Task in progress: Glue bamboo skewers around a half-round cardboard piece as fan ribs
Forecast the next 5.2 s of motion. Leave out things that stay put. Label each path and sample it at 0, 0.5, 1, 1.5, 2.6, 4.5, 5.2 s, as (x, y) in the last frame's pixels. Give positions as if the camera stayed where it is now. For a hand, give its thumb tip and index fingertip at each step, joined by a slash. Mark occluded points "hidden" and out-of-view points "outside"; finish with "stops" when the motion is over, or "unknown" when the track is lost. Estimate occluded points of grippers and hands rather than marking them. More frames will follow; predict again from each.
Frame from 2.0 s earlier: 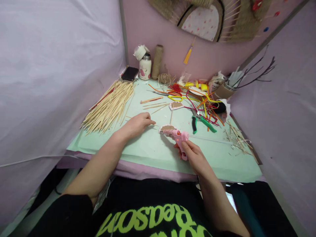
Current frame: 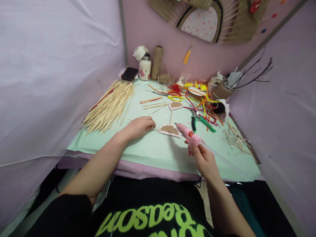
pink hot glue gun: (191, 138) (217, 140) (224, 144) (229, 147) (233, 150) stops
right hand: (191, 142)/(187, 148) (216, 144)/(209, 146) unknown

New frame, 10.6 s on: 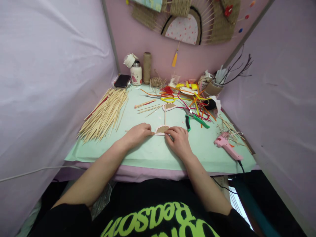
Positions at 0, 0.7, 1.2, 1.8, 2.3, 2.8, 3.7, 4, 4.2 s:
bamboo skewer: (149, 107) (149, 107) (149, 107) (149, 107) (149, 107) (149, 107) (146, 103) (145, 102) (140, 98)
right hand: (166, 134)/(164, 134) (166, 134)/(164, 134) (166, 134)/(164, 134) (166, 134)/(164, 134) (166, 134)/(164, 134) (166, 134)/(164, 133) (225, 141)/(229, 138) (223, 145)/(231, 142) unknown

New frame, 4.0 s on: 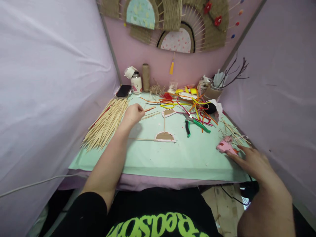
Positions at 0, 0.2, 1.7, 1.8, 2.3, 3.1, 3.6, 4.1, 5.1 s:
pink hot glue gun: (227, 147) hidden (193, 144) (193, 144) (193, 144) (194, 143) (196, 144) (226, 142) (225, 147)
bamboo skewer: (144, 110) (138, 107) (167, 125) (167, 126) (167, 125) (168, 124) (168, 125) (167, 124) (184, 138)
left hand: (141, 113)/(143, 113) (138, 110)/(138, 108) (168, 135)/(167, 134) (167, 135)/(167, 134) (166, 135)/(166, 135) (166, 136)/(166, 135) (165, 136)/(166, 135) (167, 133)/(166, 131) (173, 137)/(174, 136)

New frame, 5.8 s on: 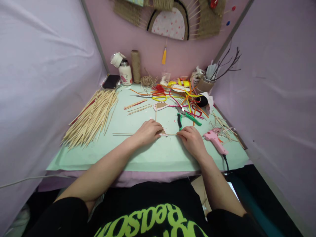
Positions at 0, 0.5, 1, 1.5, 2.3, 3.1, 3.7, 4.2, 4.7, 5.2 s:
right hand: (179, 133)/(176, 136) (179, 134)/(176, 136) (179, 134)/(175, 135) (178, 136)/(169, 134) stops

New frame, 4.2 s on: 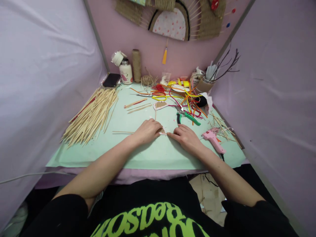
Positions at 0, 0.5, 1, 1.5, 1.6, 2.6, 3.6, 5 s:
half-round cardboard fan base: (161, 131) (161, 131) (162, 131) (161, 131) (162, 131) (157, 126) (156, 129) (154, 130)
bamboo skewer: (131, 132) (131, 132) (131, 132) (131, 132) (131, 132) (126, 133) (123, 133) (123, 132)
bamboo skewer: (176, 134) (176, 134) (176, 134) (177, 135) (177, 135) (174, 127) (171, 132) (170, 133)
left hand: (161, 132)/(162, 131) (161, 132)/(162, 132) (161, 132)/(162, 131) (159, 133)/(164, 129) (159, 133)/(165, 129) (155, 128)/(161, 123) (154, 132)/(161, 126) (155, 130)/(158, 132)
right hand: (173, 136)/(167, 134) (173, 135)/(167, 134) (174, 135)/(167, 133) (186, 134)/(179, 128) (188, 133)/(183, 128) (188, 135)/(186, 128) (174, 135)/(170, 130) (168, 133)/(161, 133)

